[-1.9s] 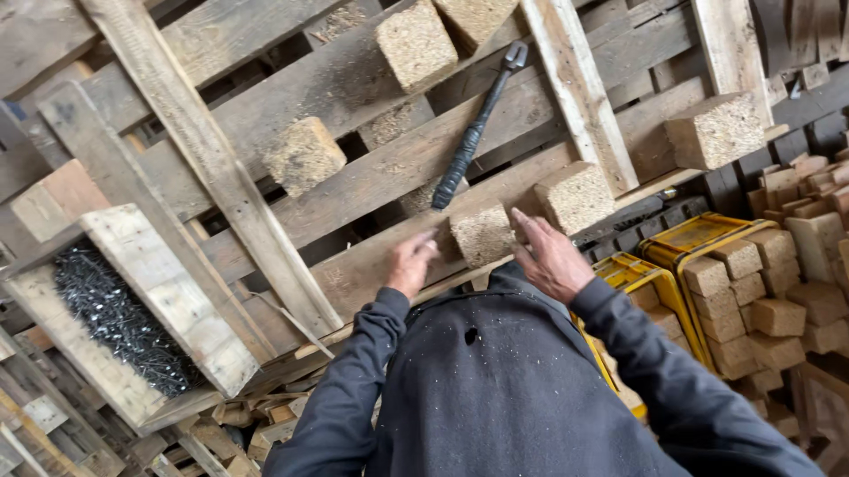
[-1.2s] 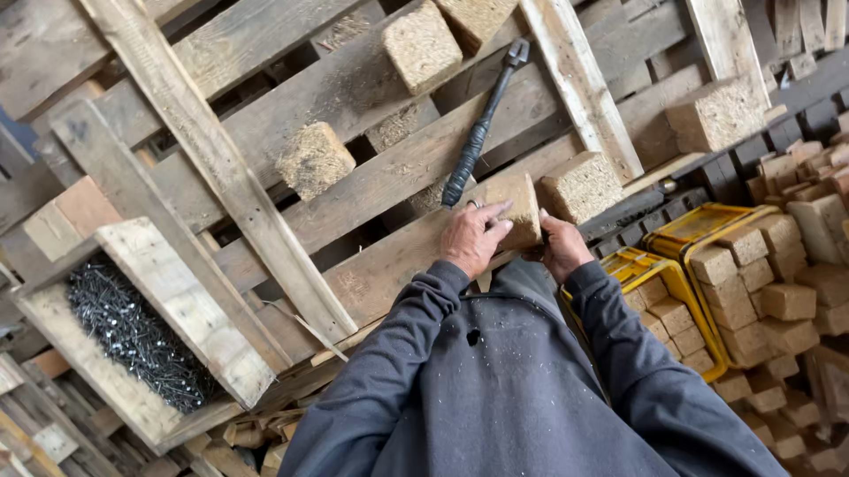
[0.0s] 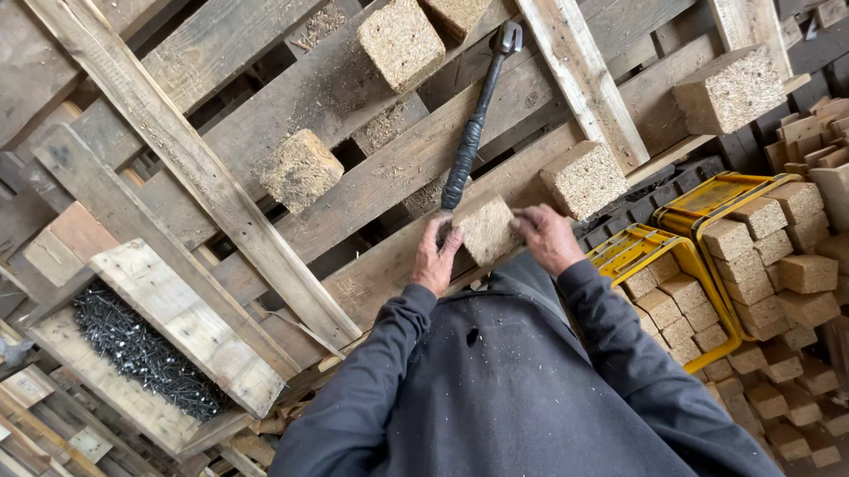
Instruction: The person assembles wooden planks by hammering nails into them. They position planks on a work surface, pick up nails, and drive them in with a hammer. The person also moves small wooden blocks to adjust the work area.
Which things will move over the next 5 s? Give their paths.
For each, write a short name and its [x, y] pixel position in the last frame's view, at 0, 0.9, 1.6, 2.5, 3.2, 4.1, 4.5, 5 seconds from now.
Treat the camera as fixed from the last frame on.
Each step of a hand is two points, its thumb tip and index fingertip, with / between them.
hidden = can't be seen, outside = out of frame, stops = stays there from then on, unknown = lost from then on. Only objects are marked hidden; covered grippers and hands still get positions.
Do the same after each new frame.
pale wooden plank with dark knots: hidden outside outside [510, 99] [620, 178] [595, 194] [601, 190] [594, 194]
left hand: [463, 229]/[454, 215] [478, 161]/[489, 156] [514, 116]/[533, 119] [532, 82]/[490, 68] [618, 209]/[608, 148] [598, 216]/[599, 157] [600, 217]/[595, 161] [702, 167]/[700, 99]
right hand: [513, 228]/[511, 222] outside outside [540, 160]/[516, 144] [560, 265]/[547, 251] [741, 127]/[745, 108] [737, 117]/[735, 106] [664, 168]/[751, 117]

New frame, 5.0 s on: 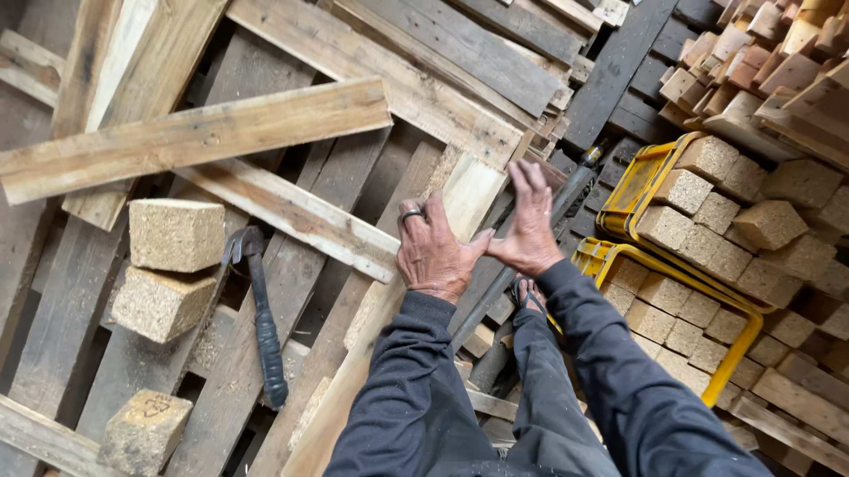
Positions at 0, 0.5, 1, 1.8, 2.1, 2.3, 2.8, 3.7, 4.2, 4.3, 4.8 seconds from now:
claw hammer with black grip: [263, 314] [263, 314] [263, 314] [263, 314] [276, 271] [282, 268] [297, 292] [563, 265] [595, 253] [582, 252] [594, 246]
small bunch of nails: hidden hidden hidden [328, 358] [256, 405] [222, 419] [244, 401] [441, 189] [485, 179] [486, 175] [425, 180]
left hand: [489, 237]/[435, 191] [481, 234]/[431, 198] [484, 230]/[434, 201] [307, 349]/[310, 334] [227, 399]/[233, 383] [200, 408]/[205, 398] [235, 388]/[235, 380] [465, 176]/[457, 169] [491, 180]/[490, 167] [491, 178]/[492, 163] [442, 164]/[445, 159]
right hand: [477, 239]/[513, 166] [456, 231]/[503, 172] [464, 229]/[501, 172] [394, 306]/[388, 288] [270, 313]/[307, 275] [285, 303]/[300, 283] [327, 337]/[330, 312] [555, 316]/[556, 311] [577, 316]/[572, 311] [562, 304]/[563, 300] [556, 294]/[555, 291]

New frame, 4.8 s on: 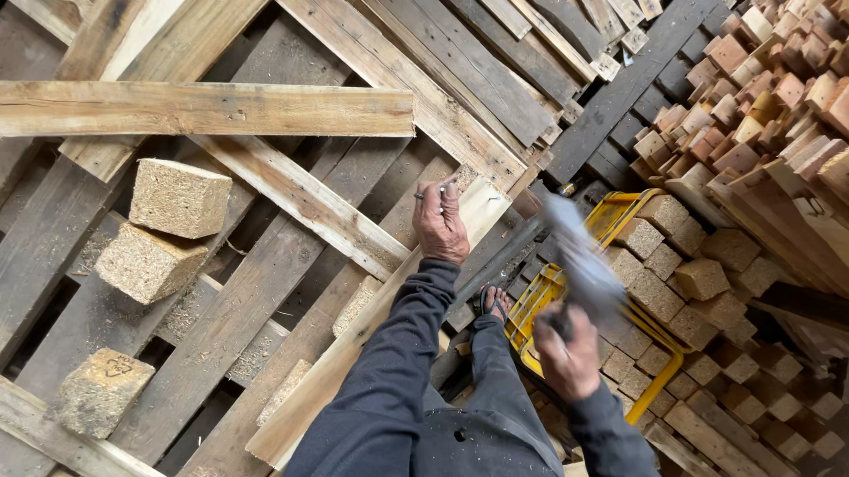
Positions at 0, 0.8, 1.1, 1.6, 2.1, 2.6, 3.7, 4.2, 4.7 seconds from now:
claw hammer with black grip: [573, 285] [494, 309] [505, 292] [526, 276] [525, 258] [537, 269] [529, 261] [547, 260] [558, 235]
small bunch of nails: [432, 197] [475, 194] [455, 174] [427, 193] [426, 187] [429, 192] [455, 204] [464, 214] hidden
left hand: [452, 187]/[454, 182] [484, 197]/[473, 190] [469, 173]/[461, 159] [432, 193]/[429, 194] [430, 182]/[425, 172] [436, 186]/[431, 192] [470, 210]/[467, 197] [464, 213]/[469, 194] [416, 185]/[411, 181]
right hand: [534, 319]/[532, 316] [493, 350]/[493, 361] [499, 328]/[499, 334] [518, 319]/[512, 330] [518, 293]/[520, 310] [535, 286]/[536, 307] [523, 306]/[524, 319] [543, 307]/[542, 308] [561, 271]/[560, 301]

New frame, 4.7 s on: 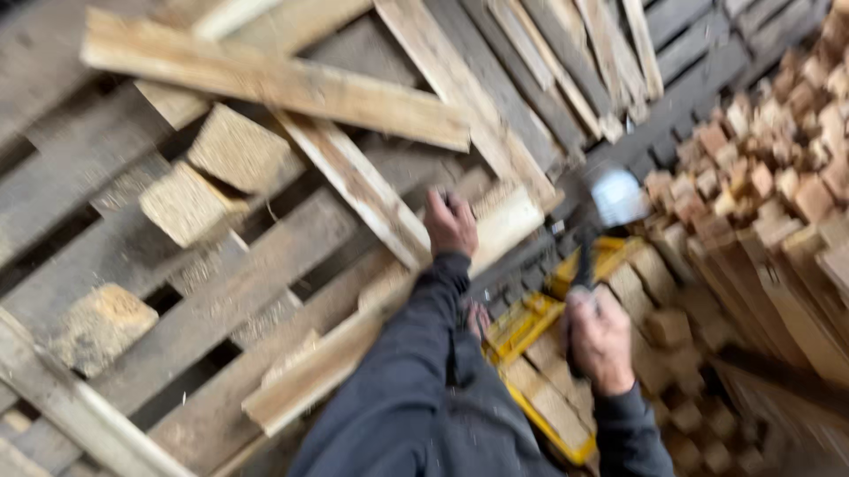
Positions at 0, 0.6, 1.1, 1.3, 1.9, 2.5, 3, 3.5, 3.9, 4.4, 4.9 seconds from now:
claw hammer with black grip: [585, 258] [797, 306] [764, 287] [787, 380] [507, 244] [438, 234] stops
pale wooden plank with dark knots: [391, 311] [391, 311] [391, 311] [391, 311] [391, 311] [391, 311] [412, 292] [413, 292] [413, 290] [406, 299] [421, 291]
left hand: [453, 196]/[449, 192] [451, 184]/[448, 187] [450, 177]/[449, 185] [450, 180]/[449, 191] [412, 175]/[417, 171] [375, 357]/[333, 315] [384, 347]/[353, 308] [391, 345]/[360, 311] [394, 342]/[363, 311] [277, 406]/[248, 345] [324, 407]/[282, 356]
right hand: [581, 291]/[574, 318] [737, 303]/[700, 317] [707, 333]/[650, 293] [625, 347]/[591, 319] [503, 289]/[514, 303] [455, 312]/[456, 291] [383, 338]/[426, 294] [381, 335]/[429, 294] [383, 331]/[429, 291] [379, 366]/[381, 351] [383, 347]/[378, 355]

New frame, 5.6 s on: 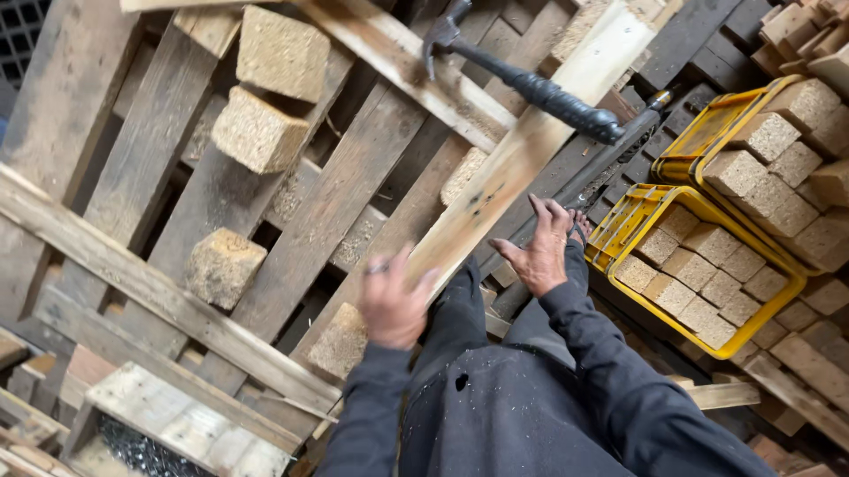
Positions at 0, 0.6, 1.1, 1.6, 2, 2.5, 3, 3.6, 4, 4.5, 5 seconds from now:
claw hammer with black grip: [523, 82] [523, 82] [523, 82] [523, 82] [523, 82] [512, 56] [585, 192] [575, 201] [573, 206] [586, 212] [582, 215]
pale wooden plank with dark knots: [491, 188] [497, 178] [502, 177] [497, 186] [498, 174] [498, 174] [498, 174] [498, 174] [498, 174] [496, 171] [499, 161]
small bunch of nails: hidden hidden hidden hidden [421, 195] [462, 232] [480, 164] [494, 166] [493, 170] hidden hidden
left hand: [434, 277]/[401, 252] [490, 232]/[455, 187] [494, 230]/[457, 191] [497, 232]/[455, 192] [426, 197]/[429, 185] [440, 225]/[455, 226] [491, 159]/[483, 150] [502, 162]/[499, 153] [502, 159]/[499, 153] [503, 227]/[434, 202] [490, 230]/[443, 201]
right hand: [491, 244]/[531, 195] [476, 230]/[517, 183] [480, 228]/[518, 185] [477, 228]/[520, 184] [558, 227]/[558, 209] [550, 92]/[563, 69] [586, 260]/[592, 260] [602, 254]/[604, 267] [594, 254]/[601, 270] [595, 255]/[600, 274] [588, 245]/[595, 263]

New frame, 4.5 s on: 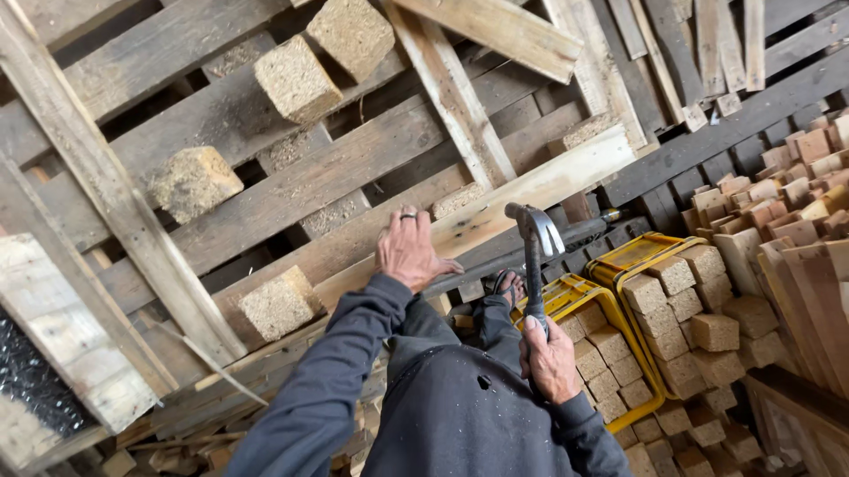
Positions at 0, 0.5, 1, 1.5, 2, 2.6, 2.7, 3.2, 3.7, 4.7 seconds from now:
claw hammer with black grip: [535, 281] [529, 282] [522, 281] [551, 268] [513, 272] [557, 247] [567, 247] [522, 309] [629, 329] [528, 256]
pale wooden plank with dark knots: [478, 220] [481, 213] [480, 219] [455, 238] [426, 250] [475, 233] [478, 231] [481, 221] stops
left hand: [465, 268]/[418, 223] [451, 266]/[422, 226] [475, 255]/[457, 199] [457, 266]/[435, 221] [414, 282]/[397, 237] [467, 263]/[445, 222] [471, 266]/[451, 219] [447, 239]/[403, 198] [469, 244]/[433, 203] [471, 244]/[445, 199]
right hand: [527, 319]/[524, 336] [524, 309]/[522, 327] [518, 313]/[516, 331] [546, 306]/[550, 309] [525, 301]/[529, 305] [540, 274]/[542, 284] [550, 283]/[543, 294] [506, 349]/[501, 357] [584, 360]/[565, 355] [532, 297]/[523, 303]

